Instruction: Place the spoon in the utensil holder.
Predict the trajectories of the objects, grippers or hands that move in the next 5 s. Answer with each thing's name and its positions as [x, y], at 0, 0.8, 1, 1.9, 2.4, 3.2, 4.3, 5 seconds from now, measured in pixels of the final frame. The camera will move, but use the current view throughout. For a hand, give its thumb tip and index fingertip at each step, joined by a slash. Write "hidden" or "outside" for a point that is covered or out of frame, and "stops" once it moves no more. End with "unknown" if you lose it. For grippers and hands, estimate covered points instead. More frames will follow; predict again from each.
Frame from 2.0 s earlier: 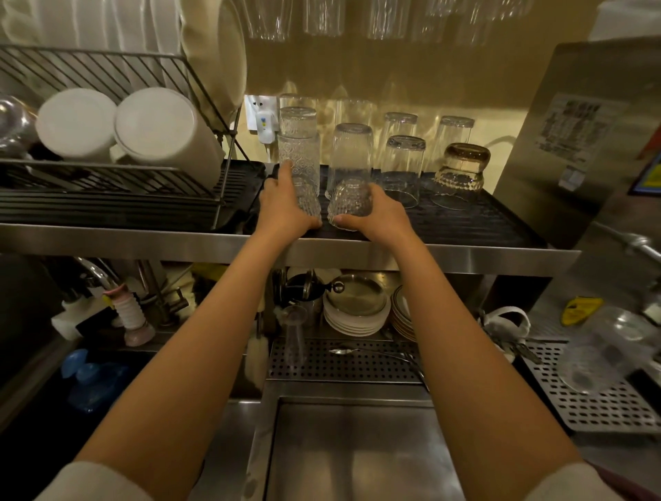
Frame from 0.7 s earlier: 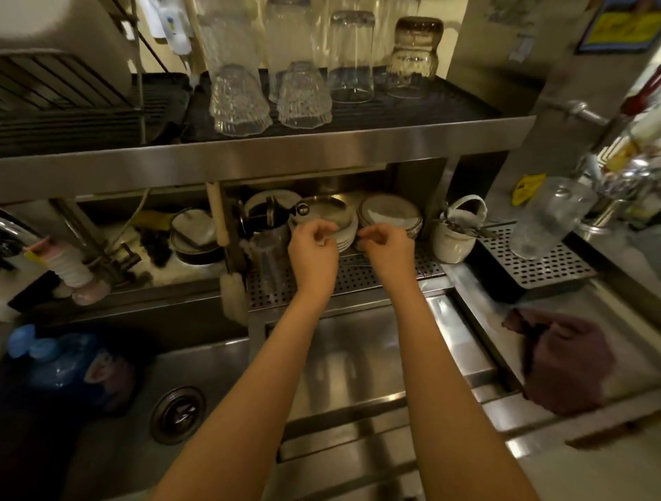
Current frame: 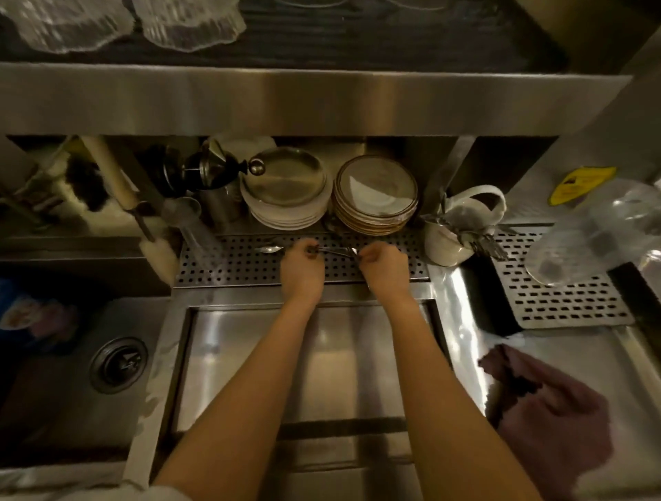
long metal spoon: [304, 250] [303, 263] [307, 273] [358, 247] [392, 223] [455, 207] [464, 221] hidden
metal spoon: [362, 257] [354, 252] [355, 255] [372, 263] [418, 237] [479, 212] [490, 230] hidden
left hand: [312, 254]/[317, 243] [304, 254]/[306, 254] [310, 265]/[304, 259] [355, 246]/[364, 245] [381, 209]/[381, 206] [471, 209]/[456, 190] [466, 225]/[446, 202] [455, 336]/[457, 330]
right hand: [364, 260]/[357, 252] [363, 260]/[360, 261] [361, 262]/[360, 263] [373, 272]/[364, 257] [407, 238]/[402, 233] [462, 218]/[453, 213] [490, 225]/[466, 210] [512, 344]/[495, 322]

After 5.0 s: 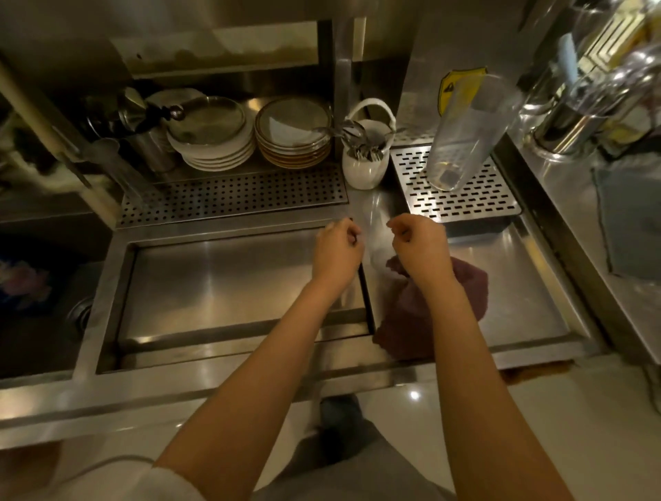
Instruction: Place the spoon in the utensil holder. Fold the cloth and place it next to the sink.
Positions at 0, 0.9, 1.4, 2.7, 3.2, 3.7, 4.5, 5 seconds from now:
maroon cloth: [421, 308] [445, 325] [453, 312] [177, 272] [74, 270] [55, 196] [137, 306] [194, 310]
left hand: [357, 238]/[360, 234] [406, 315]/[403, 320] [391, 268]/[393, 263] [118, 119]/[145, 111] outside/[22, 148] outside [91, 244]/[108, 244] [149, 290]/[162, 277]
right hand: [401, 236]/[389, 221] [431, 289]/[423, 284] [433, 255]/[428, 252] [284, 232]/[277, 225] [257, 229]/[255, 221] [254, 97]/[255, 85] [301, 235]/[307, 234] [304, 265]/[309, 270]

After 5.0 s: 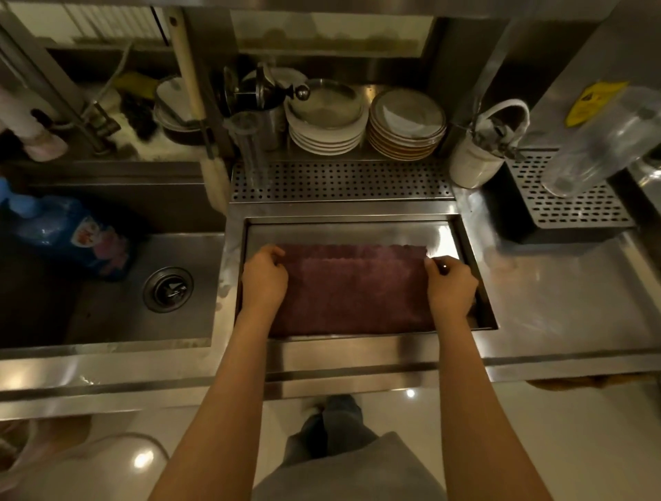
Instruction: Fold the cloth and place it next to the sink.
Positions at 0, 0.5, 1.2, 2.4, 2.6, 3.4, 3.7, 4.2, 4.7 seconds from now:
maroon cloth: [354, 289] [351, 280] [356, 272] [357, 263] [353, 261] [356, 263] [371, 261] [396, 265] [395, 264]
left hand: [272, 267]/[280, 255] [269, 245]/[276, 238] [282, 229]/[278, 224] [290, 235]/[281, 237] [285, 230]/[281, 230] [309, 244]/[302, 235] [335, 240]/[325, 228] [388, 242]/[388, 232] [361, 251]/[366, 242]
right hand: [432, 256]/[430, 261] [422, 242]/[419, 248] [428, 231]/[425, 239] [426, 237]/[435, 233] [426, 238]/[433, 227] [363, 259]/[359, 239] [355, 241]/[351, 232] [381, 256]/[389, 245] [429, 249]/[426, 252]

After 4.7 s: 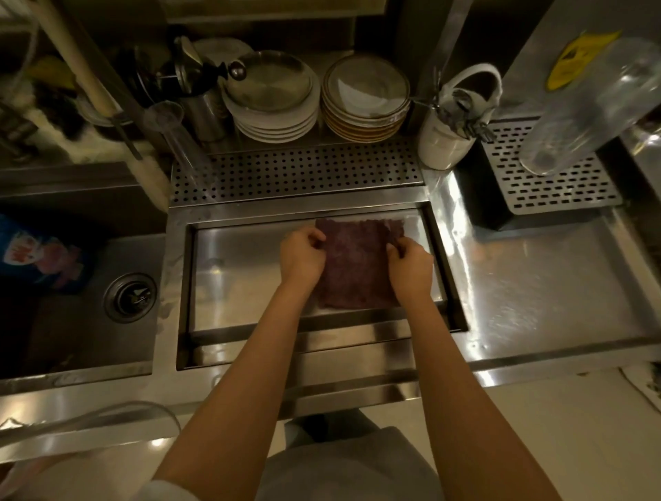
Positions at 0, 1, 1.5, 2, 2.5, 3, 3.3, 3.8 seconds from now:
maroon cloth: [357, 263] [362, 261] [364, 276] [441, 285] [538, 275] [546, 278] [551, 278] [557, 278]
left hand: [320, 251]/[325, 240] [339, 258]/[319, 249] [344, 266]/[341, 255] [413, 277]/[407, 264] [508, 268]/[503, 256] [520, 271]/[503, 270] [516, 267]/[510, 268] [500, 266]/[512, 271]
right hand: [394, 244]/[392, 246] [392, 246]/[419, 249] [393, 255]/[399, 261] [486, 265]/[484, 256] [583, 250]/[573, 236] [578, 245]/[580, 253] [585, 247]/[584, 250] [592, 260]/[596, 247]

